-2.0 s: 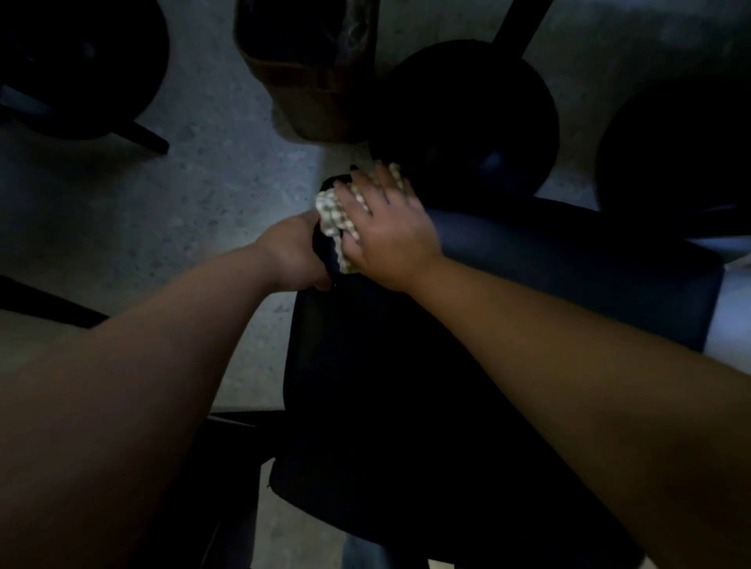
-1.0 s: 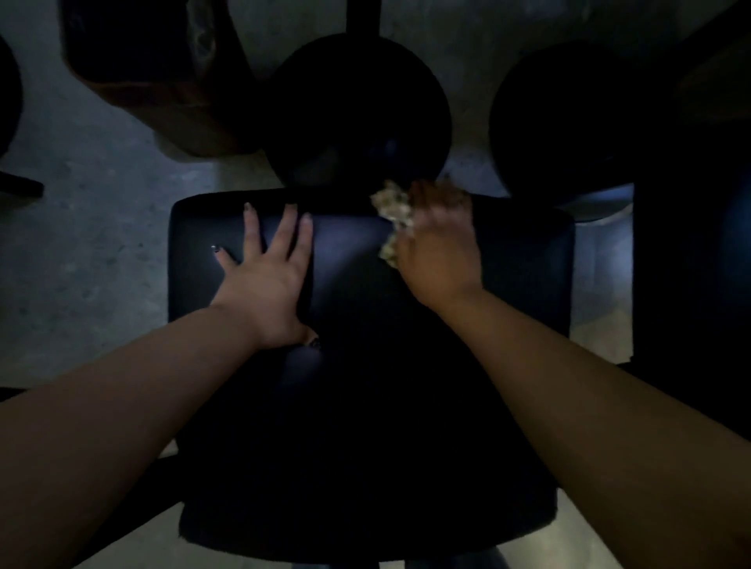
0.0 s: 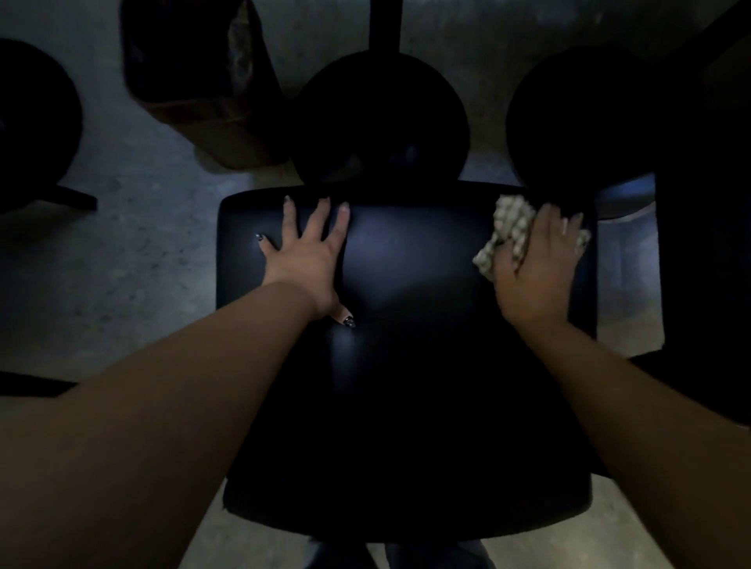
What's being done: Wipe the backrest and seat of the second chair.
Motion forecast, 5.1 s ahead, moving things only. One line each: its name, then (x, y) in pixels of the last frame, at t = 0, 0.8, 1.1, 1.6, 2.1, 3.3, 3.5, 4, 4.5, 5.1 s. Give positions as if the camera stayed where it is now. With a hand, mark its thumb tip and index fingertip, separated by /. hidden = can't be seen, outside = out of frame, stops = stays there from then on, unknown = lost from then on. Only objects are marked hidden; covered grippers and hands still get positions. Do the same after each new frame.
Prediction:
green and white checkered cloth: (513, 229) (227, 228) (303, 222) (357, 253) (516, 240) (582, 261) (558, 319) (597, 487) (543, 500) (539, 313)
left hand: (354, 323)/(342, 204) (180, 250)/(183, 204) (210, 236)/(224, 190) (297, 295)/(359, 195) (322, 304)/(441, 211) (413, 301)/(538, 228) (416, 300)/(528, 260) (417, 297)/(526, 260) (420, 299)/(537, 254) (425, 299)/(518, 215)
right hand: (507, 247)/(547, 214) (229, 264)/(235, 223) (314, 253)/(327, 211) (368, 279)/(378, 238) (515, 271)/(540, 233) (569, 278)/(596, 276) (529, 344)/(568, 328) (582, 490)/(588, 493) (526, 494)/(536, 529) (539, 343)/(560, 319)

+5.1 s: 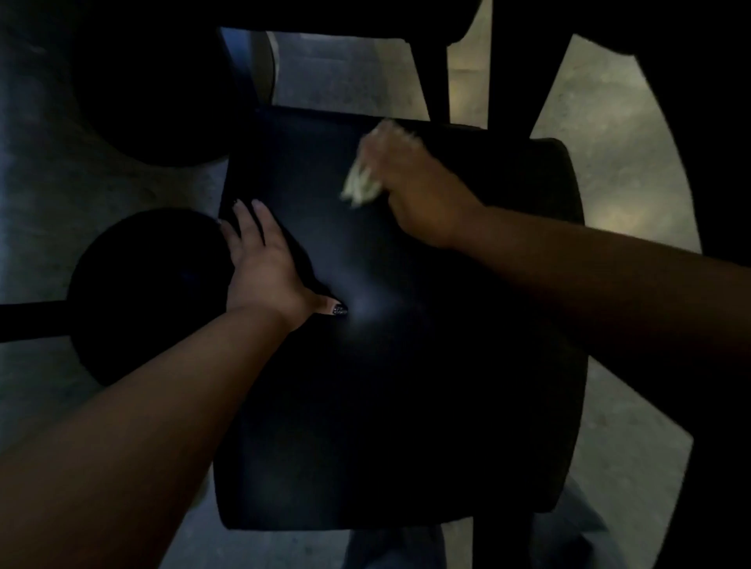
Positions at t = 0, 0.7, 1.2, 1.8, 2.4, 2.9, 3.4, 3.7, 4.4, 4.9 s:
green and white checkered cloth: (364, 180) (369, 219) (445, 233) (545, 267) (477, 331) (409, 396) (374, 449) (251, 492) (444, 446) (356, 438)
left hand: (343, 304)/(252, 197) (346, 303)/(255, 195) (344, 309)/(257, 198) (425, 350)/(435, 250) (404, 346)/(403, 255) (304, 423)/(227, 384) (329, 498)/(256, 516) (343, 526)/(268, 517) (362, 529)/(275, 519) (367, 499)/(263, 499)
right hand: (396, 186)/(372, 156) (390, 251)/(388, 198) (467, 260)/(475, 211) (546, 301)/(580, 258) unknown

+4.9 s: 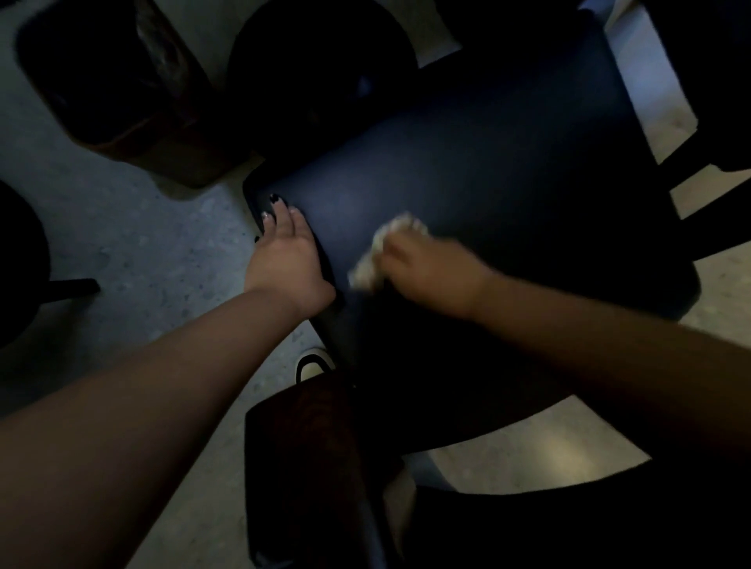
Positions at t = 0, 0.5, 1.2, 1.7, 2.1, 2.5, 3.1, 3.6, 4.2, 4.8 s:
green and white checkered cloth: (381, 246) (369, 192) (553, 79) (465, 151) (479, 154) (619, 121) (460, 195) (408, 171) (400, 124) (431, 171)
left hand: (334, 286)/(290, 199) (366, 270)/(301, 171) (387, 249)/(359, 152) (385, 253)/(358, 155) (386, 258)/(358, 156) (362, 279)/(359, 157) (363, 273)/(357, 157) (355, 257)/(359, 155) (350, 257)/(359, 158) (357, 270)/(362, 158)
right hand: (388, 270)/(385, 263) (375, 214)/(360, 199) (566, 101)/(563, 65) (471, 175)/(453, 143) (475, 189)/(492, 151) (618, 146)/(644, 117) (480, 212)/(446, 198) (406, 208)/(394, 173) (417, 139)/(404, 98) (425, 213)/(432, 171)

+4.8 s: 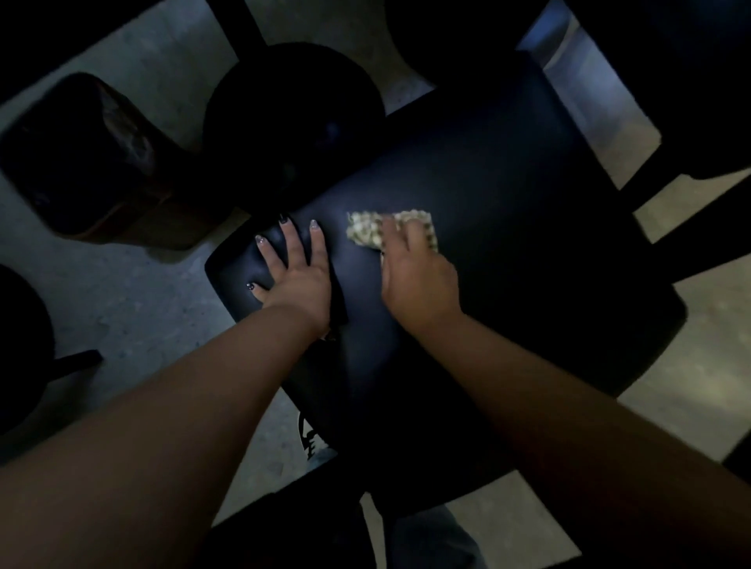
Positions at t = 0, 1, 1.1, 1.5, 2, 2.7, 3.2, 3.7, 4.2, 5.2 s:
green and white checkered cloth: (385, 230) (634, 317) (595, 275) (616, 376) (528, 293) (508, 305) (477, 344) (422, 432) (478, 368) (345, 297)
left hand: (324, 336)/(315, 226) (395, 283)/(481, 206) (397, 284)/(482, 209) (395, 282)/(483, 209) (395, 280)/(438, 178) (358, 286)/(440, 195) (353, 284)/(438, 197) (357, 271)/(445, 214) (356, 276)/(441, 213) (344, 276)/(412, 182)
right hand: (385, 271)/(386, 229) (609, 332)/(635, 338) (570, 283)/(594, 283) (603, 390)/(618, 375) (511, 309)/(519, 290) (499, 322)/(524, 320) (446, 370)/(489, 343) (417, 427)/(446, 446) (477, 379)/(502, 377) (339, 330)/(354, 303)

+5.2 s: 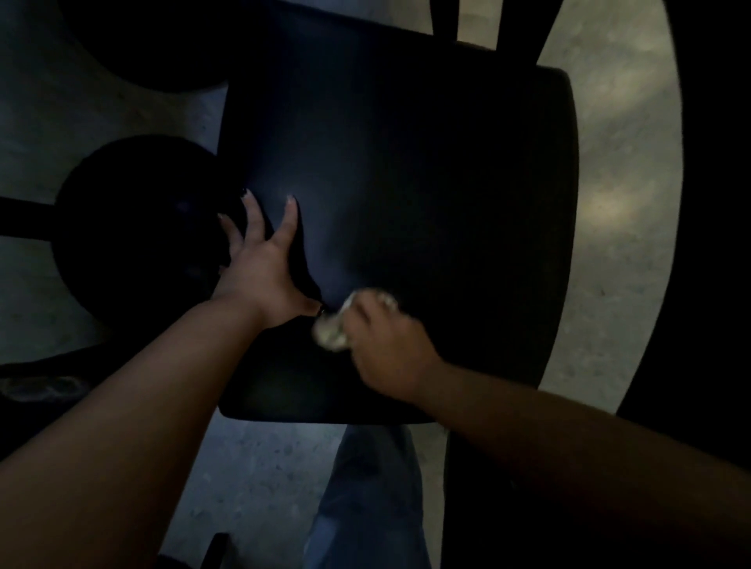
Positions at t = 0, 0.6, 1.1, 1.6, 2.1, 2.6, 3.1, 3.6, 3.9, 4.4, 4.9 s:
green and white checkered cloth: (340, 323) (310, 304) (335, 114) (324, 38) (337, 61) (437, 137) (474, 208) (334, 321) (399, 104) (328, 218) (530, 291)
left hand: (324, 311)/(292, 194) (309, 303)/(280, 198) (307, 310)/(274, 198) (283, 283)/(232, 206) (270, 266)/(232, 207) (313, 302)/(322, 184) (300, 301)/(310, 182) (306, 311)/(251, 185) (306, 306)/(251, 185) (304, 304)/(254, 186) (301, 309)/(255, 188)
right hand: (362, 348)/(351, 319) (328, 317)/(322, 295) (357, 134)/(360, 106) (346, 58)/(354, 8) (360, 87)/(348, 44) (458, 165)/(435, 127) (486, 237)/(491, 190) (342, 340)/(336, 318) (423, 137)/(421, 87) (351, 237)/(326, 199) (492, 317)/(521, 307)

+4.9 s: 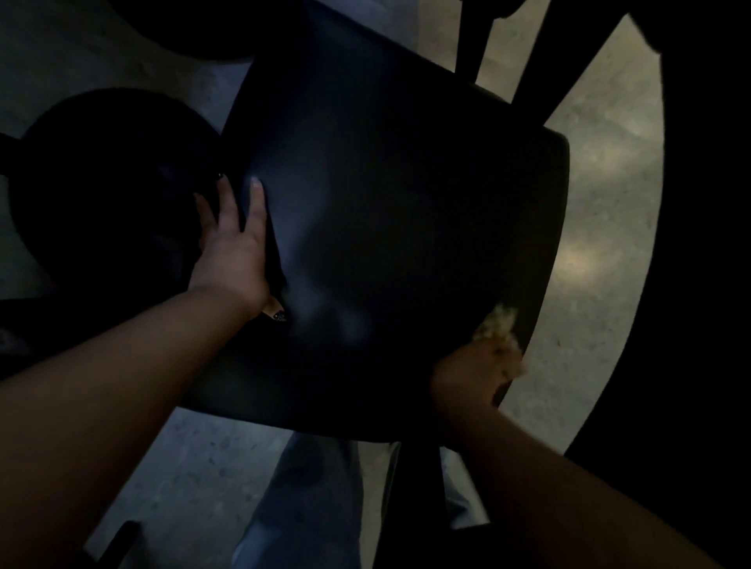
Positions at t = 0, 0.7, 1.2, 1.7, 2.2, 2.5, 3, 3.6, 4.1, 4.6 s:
green and white checkered cloth: (499, 332) (317, 224) (313, 54) (289, 223) hidden hidden outside outside outside outside
black padded chair with wooden arms: (370, 241) (370, 241) (370, 241) (370, 241) (370, 241) (370, 241) (398, 272) (403, 293) (423, 289) (435, 280)
left hand: (275, 307)/(255, 177) (283, 310)/(182, 224) (281, 305)/(189, 227) (243, 313)/(177, 254) (737, 567)/(533, 442) outside outside outside/(668, 239) outside/(646, 255) outside/(612, 216)
right hand: (459, 349)/(487, 344) (329, 256)/(331, 199) (332, 91)/(341, 52) (302, 237)/(294, 241) unknown

